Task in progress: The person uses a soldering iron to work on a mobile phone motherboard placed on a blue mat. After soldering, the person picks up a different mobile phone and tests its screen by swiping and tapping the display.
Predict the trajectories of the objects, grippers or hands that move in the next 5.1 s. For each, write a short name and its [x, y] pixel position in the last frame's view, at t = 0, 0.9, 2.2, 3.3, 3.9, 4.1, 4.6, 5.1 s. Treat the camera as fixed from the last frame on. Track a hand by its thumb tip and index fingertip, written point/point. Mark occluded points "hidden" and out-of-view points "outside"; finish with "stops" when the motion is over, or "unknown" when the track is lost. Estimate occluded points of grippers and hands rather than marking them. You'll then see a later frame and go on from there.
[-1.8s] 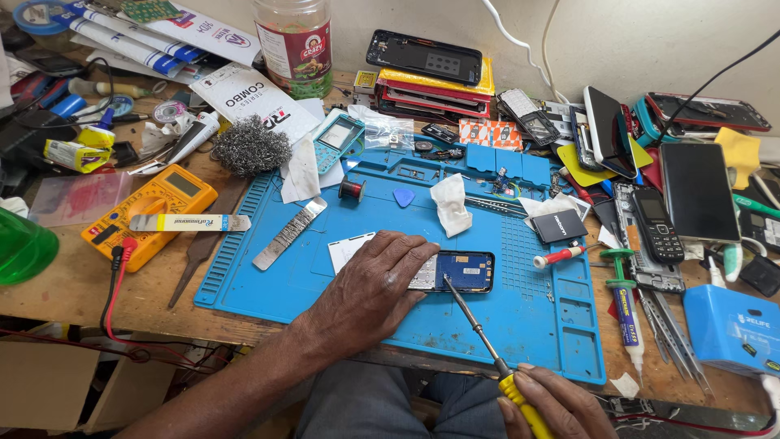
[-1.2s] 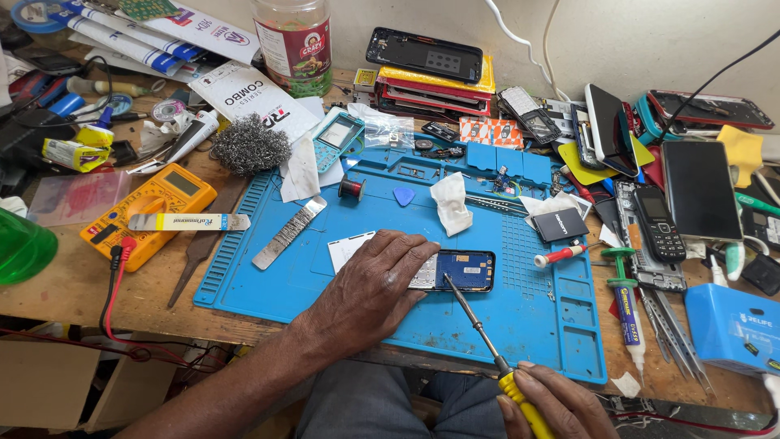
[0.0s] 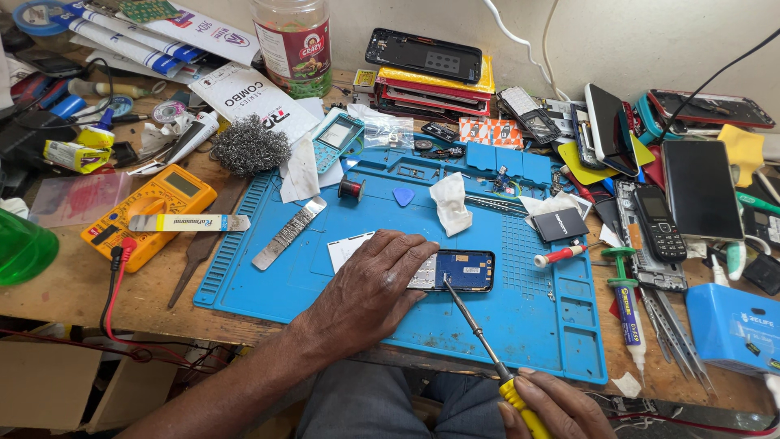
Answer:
yellow-handled soldering iron: [503, 373] [539, 372] [555, 347] [442, 283] [451, 287] stops
small phone display with orange ribbon cable: [350, 251] [350, 251] [311, 262] [263, 219] [259, 223] stops
left hand: [422, 299]/[431, 246] [411, 302]/[412, 240] [325, 254]/[329, 244] [316, 278]/[334, 260] [313, 282]/[336, 263] [315, 281]/[337, 262] stops
right hand: [505, 402]/[523, 380] [538, 382]/[551, 360] [554, 366]/[560, 332] [458, 292]/[451, 269] [469, 295]/[464, 274] [460, 294]/[455, 273] [463, 295]/[458, 277] [466, 298]/[462, 278]

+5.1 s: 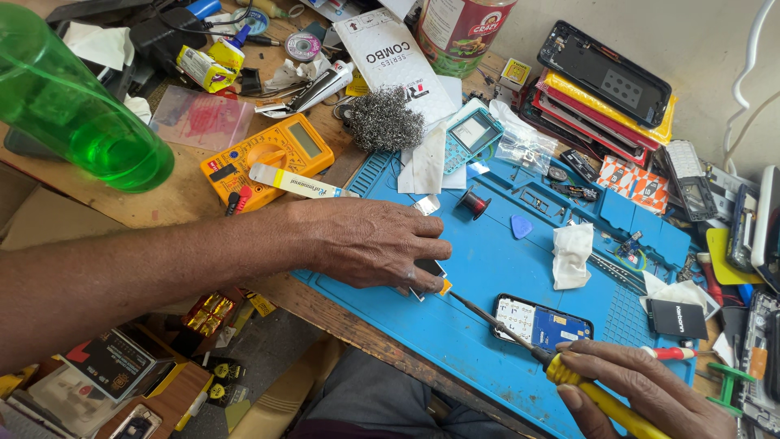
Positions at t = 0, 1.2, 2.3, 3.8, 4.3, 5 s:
yellow-handled soldering iron: [547, 361] [542, 361] [557, 363] [537, 351] [633, 388] outside
small phone display with orange ribbon cable: [427, 274] [430, 273] [423, 277] [422, 277] [442, 290] [517, 329]
left hand: [408, 291]/[432, 282] [407, 284]/[436, 283] [408, 297]/[430, 279] [408, 304]/[433, 288] [426, 324]/[465, 300] [527, 325]/[535, 303]
right hand: [568, 381]/[572, 357] [563, 383]/[568, 358] [577, 389]/[589, 365] [556, 367]/[562, 343] [659, 405]/[677, 384] outside

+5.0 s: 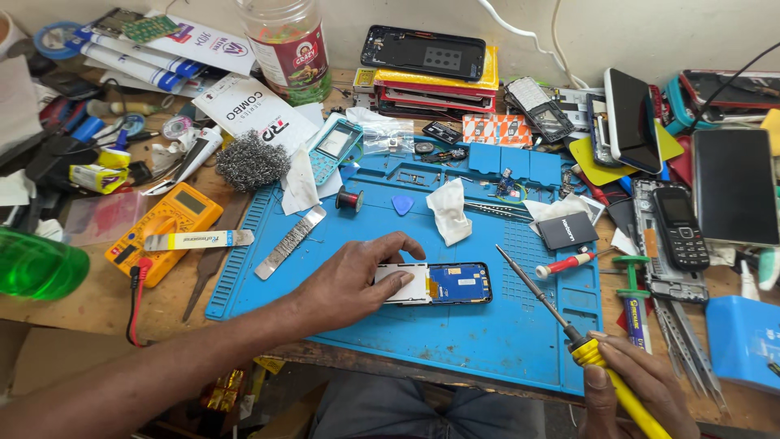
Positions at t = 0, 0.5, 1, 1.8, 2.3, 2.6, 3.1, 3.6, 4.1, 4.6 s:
yellow-handled soldering iron: [576, 340] [565, 334] [568, 342] [572, 354] [619, 314] [489, 241] [495, 246] stops
left hand: [408, 276]/[418, 256] [408, 308]/[420, 262] [398, 302]/[433, 284] [399, 301]/[433, 281] [407, 306]/[431, 281] [401, 302]/[431, 284] [399, 307]/[433, 293] [411, 328]/[428, 299] [405, 312]/[434, 299] [405, 310]/[433, 296]
right hand: [598, 365]/[607, 354] [580, 358]/[587, 341] [582, 364]/[587, 350] [588, 377]/[592, 364] [561, 347]/[576, 317] [468, 309]/[475, 266] [469, 316]/[478, 275] stops

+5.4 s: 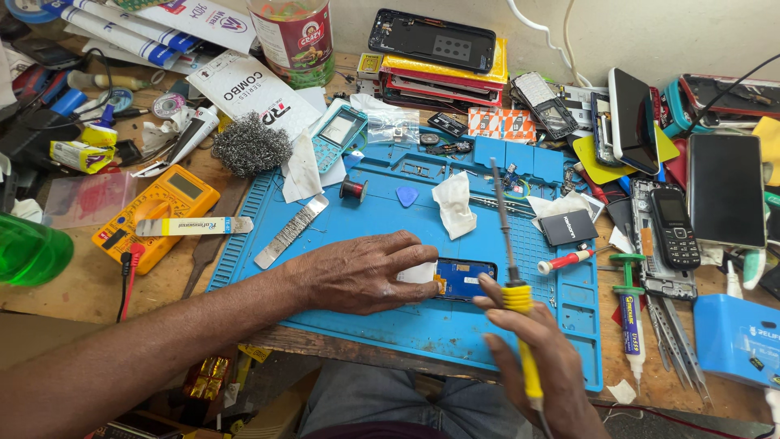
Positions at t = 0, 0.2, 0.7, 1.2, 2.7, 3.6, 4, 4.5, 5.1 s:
yellow-handled soldering iron: [514, 282] [543, 288] [473, 309] [510, 229] [506, 225] [507, 224] [507, 224] [655, 295] [620, 329]
right hand: [484, 336]/[495, 310] [525, 335]/[528, 311] [441, 366]/[458, 334] [457, 300]/[486, 254] [449, 295]/[482, 245] [455, 293]/[484, 247] [453, 295]/[485, 242] [680, 360]/[683, 311] [673, 347]/[655, 322]

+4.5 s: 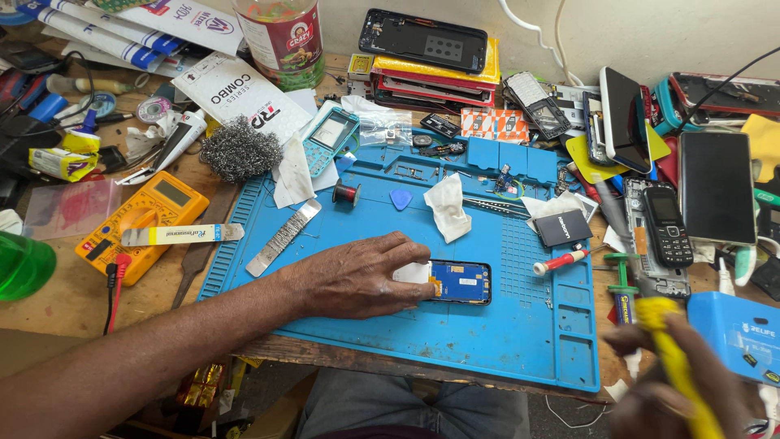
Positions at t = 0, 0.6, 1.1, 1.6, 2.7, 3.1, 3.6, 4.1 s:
yellow-handled soldering iron: [650, 296] [616, 331] [553, 313] [584, 367] [480, 251] stops
left hand: [410, 313]/[434, 293] [411, 311]/[433, 294] [410, 312]/[431, 295] [403, 298]/[432, 288] [400, 303]/[433, 290] stops
right hand: [675, 361]/[678, 312] [668, 348]/[650, 323] [586, 323]/[571, 302] [609, 390]/[607, 359] [462, 314]/[466, 274] stops

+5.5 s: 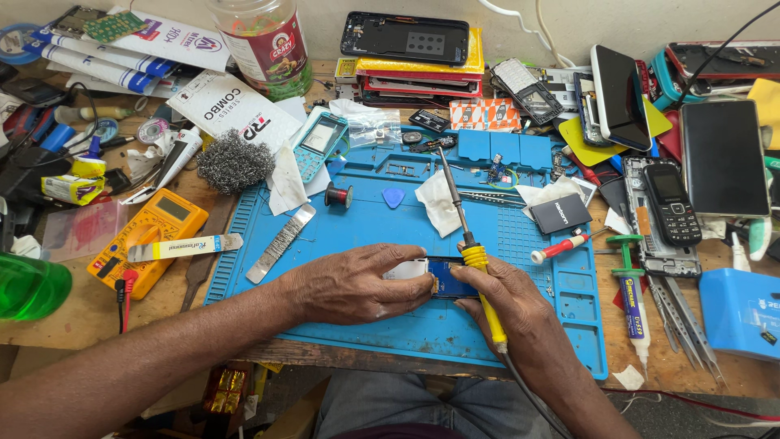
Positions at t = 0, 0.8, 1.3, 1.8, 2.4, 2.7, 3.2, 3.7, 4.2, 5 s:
yellow-handled soldering iron: [470, 243] [470, 244] [470, 243] [471, 243] [472, 244] [472, 242] [470, 242] [472, 240] [699, 310] [690, 291]
small phone display with orange ribbon cable: [408, 271] [408, 270] [408, 269] [409, 269] [409, 269] [408, 269] [407, 268] [408, 269] [420, 261] [413, 261]
right hand: [458, 310]/[457, 268] [459, 309]/[457, 267] [459, 309]/[458, 267] [458, 308]/[459, 267] [457, 308]/[458, 267] [459, 308]/[460, 266] [458, 309]/[459, 266] [457, 310]/[461, 265] outside/[760, 327] [756, 315]/[723, 303]

